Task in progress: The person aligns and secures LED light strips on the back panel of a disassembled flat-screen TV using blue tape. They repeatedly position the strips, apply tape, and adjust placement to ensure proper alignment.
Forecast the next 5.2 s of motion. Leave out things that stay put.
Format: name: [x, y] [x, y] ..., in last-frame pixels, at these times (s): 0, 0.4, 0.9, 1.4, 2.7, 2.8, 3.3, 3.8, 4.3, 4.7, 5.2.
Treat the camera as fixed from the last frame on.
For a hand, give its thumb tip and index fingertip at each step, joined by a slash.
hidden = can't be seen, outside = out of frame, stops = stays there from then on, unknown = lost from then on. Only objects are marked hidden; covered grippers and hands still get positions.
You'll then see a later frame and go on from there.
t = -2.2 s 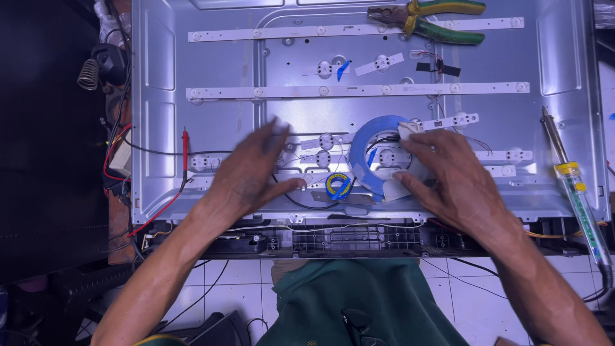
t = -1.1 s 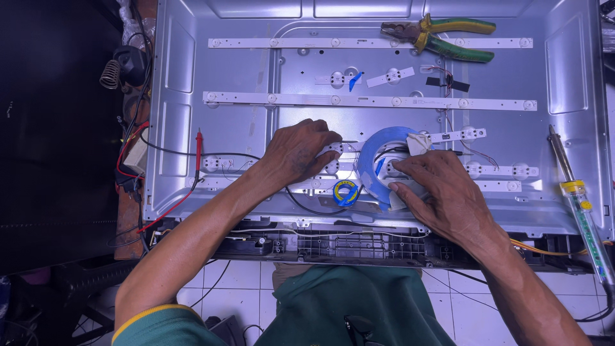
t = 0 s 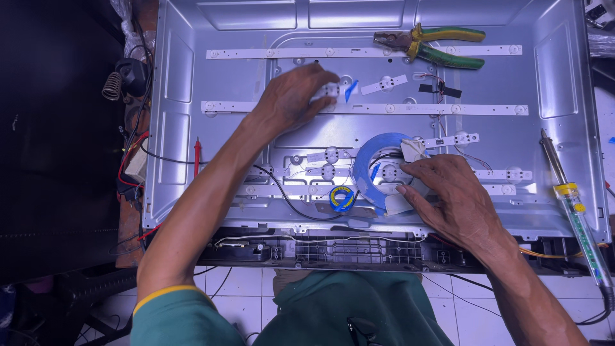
blue tape roll: [392, 173] [392, 173] [392, 173] [392, 173] [396, 176] [396, 176] [394, 174] [391, 167] [409, 162] [419, 167] [422, 161]
short white LED strip piece: [332, 90] [334, 128] [330, 136] [336, 133] [332, 134] [332, 134] [332, 134] [329, 133] [340, 130] [345, 128] [355, 145]
small blue tape scrap: [351, 90] [354, 134] [361, 150] hidden hidden hidden hidden hidden hidden hidden hidden
left hand: [332, 99]/[335, 80] [331, 139]/[337, 119] [332, 146]/[332, 123] [331, 137]/[330, 129] [353, 192]/[344, 187] [351, 196]/[342, 194] [344, 198]/[332, 196] [317, 140]/[328, 124] [321, 133]/[334, 124] [338, 133]/[335, 127] [347, 139]/[358, 138]
right hand: [403, 192]/[402, 165] [396, 186]/[391, 167] [382, 160]/[368, 148] [411, 198]/[409, 178] [375, 195]/[364, 178] [372, 195]/[362, 182] [368, 198]/[363, 187] [376, 196]/[372, 193] [391, 175]/[392, 166] [397, 164]/[398, 157] [393, 161]/[396, 156]

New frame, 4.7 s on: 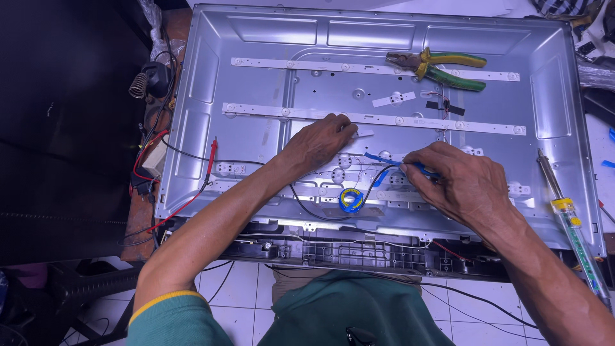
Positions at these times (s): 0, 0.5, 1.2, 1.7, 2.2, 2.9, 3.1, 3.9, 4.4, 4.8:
blue tape roll: [428, 171] [431, 165] [426, 162] [425, 162] [426, 162] [428, 162] [433, 164] [437, 162] [432, 163] [425, 159]
short white LED strip piece: [357, 135] [370, 146] [369, 158] [369, 160] [370, 161] [375, 159] [380, 157] [381, 157] [378, 157] [375, 154]
left hand: [351, 139]/[348, 133] [363, 141]/[374, 141] [353, 152]/[384, 158] [356, 161]/[386, 162] [361, 170]/[386, 164] [367, 166]/[387, 155] [365, 164]/[386, 147] [359, 162]/[383, 147] [362, 166]/[384, 150] [387, 158]/[382, 158]
right hand: [408, 167]/[409, 161] [405, 163]/[407, 160] [393, 164]/[396, 161] [393, 162]/[397, 161] [394, 162]/[400, 161] [397, 164]/[402, 158] [408, 167]/[411, 155] [410, 162]/[414, 156] [406, 160]/[407, 157] [394, 158]/[397, 150]

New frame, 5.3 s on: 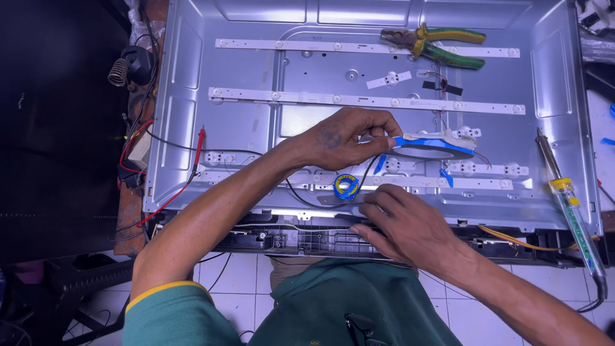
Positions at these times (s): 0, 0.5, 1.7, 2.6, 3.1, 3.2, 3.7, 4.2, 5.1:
blue tape roll: [434, 146] [440, 162] [434, 120] [435, 141] [434, 140] [435, 140] [436, 142] [426, 144] [415, 143]
short white LED strip piece: [373, 139] [377, 148] [365, 173] [362, 173] [364, 180] [365, 181] [365, 183] [367, 198] [346, 160]
thin metal cutter blade: [346, 201] [351, 215] [400, 167] [395, 175] [388, 178] [388, 178] [388, 180] [385, 194] hidden
left hand: [394, 139]/[397, 141] [389, 149]/[392, 147] [373, 168]/[393, 148] [365, 176]/[387, 152] [371, 177]/[391, 155] [371, 178]/[391, 156] [371, 180]/[391, 158] [374, 196]/[400, 163] [348, 166]/[363, 135]
right hand: [356, 227]/[360, 210] [359, 220]/[358, 206] [408, 175]/[405, 173] [402, 187]/[397, 178] [395, 186]/[391, 177] [395, 185]/[392, 176] [395, 185]/[392, 179] [385, 197]/[384, 191] [392, 178]/[389, 159]

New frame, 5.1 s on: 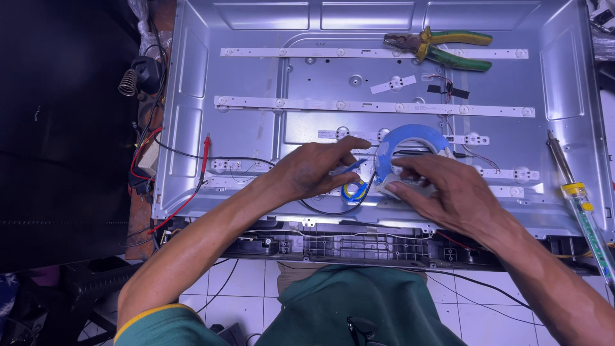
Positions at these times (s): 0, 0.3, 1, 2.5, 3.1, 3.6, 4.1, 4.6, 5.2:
blue tape roll: [414, 158] [411, 171] stops
short white LED strip piece: [350, 168] [365, 165] [372, 155] [371, 151] [371, 152] [372, 152] [369, 153] [358, 138] [361, 136]
left hand: [351, 174]/[366, 143] [360, 182]/[369, 154] [361, 156]/[379, 134] [367, 168]/[369, 142] [369, 168]/[368, 143] [370, 167]/[370, 142] [359, 161]/[370, 141] [351, 145]/[361, 122] [359, 148]/[361, 123]
right hand: [395, 186]/[393, 166] [375, 163]/[375, 152] [381, 135]/[391, 104] [377, 134]/[374, 119] [375, 134]/[372, 122] [379, 132]/[376, 121] [371, 139]/[377, 118] [369, 170]/[364, 155] [372, 165]/[370, 157]

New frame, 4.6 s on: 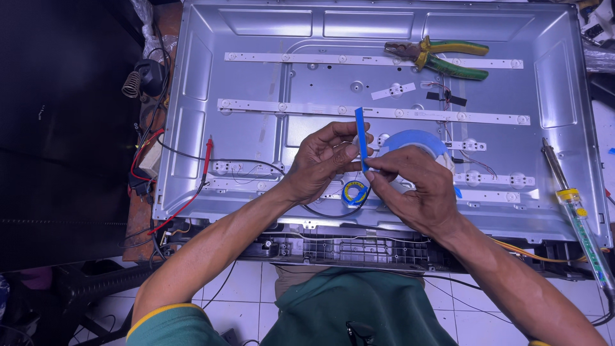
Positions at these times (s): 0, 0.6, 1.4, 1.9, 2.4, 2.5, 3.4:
short white LED strip piece: [361, 140] [364, 138] [364, 141] [372, 152] stops
left hand: [354, 147]/[364, 125] [362, 150]/[364, 126] [361, 151]/[364, 130] [367, 162]/[372, 139] [369, 162]/[372, 140] stops
right hand: [372, 172]/[368, 157] [375, 167]/[373, 159] [374, 166]/[376, 156] [387, 134]/[392, 106] [377, 129]/[371, 113] [376, 129]/[370, 115] [377, 131]/[368, 119]

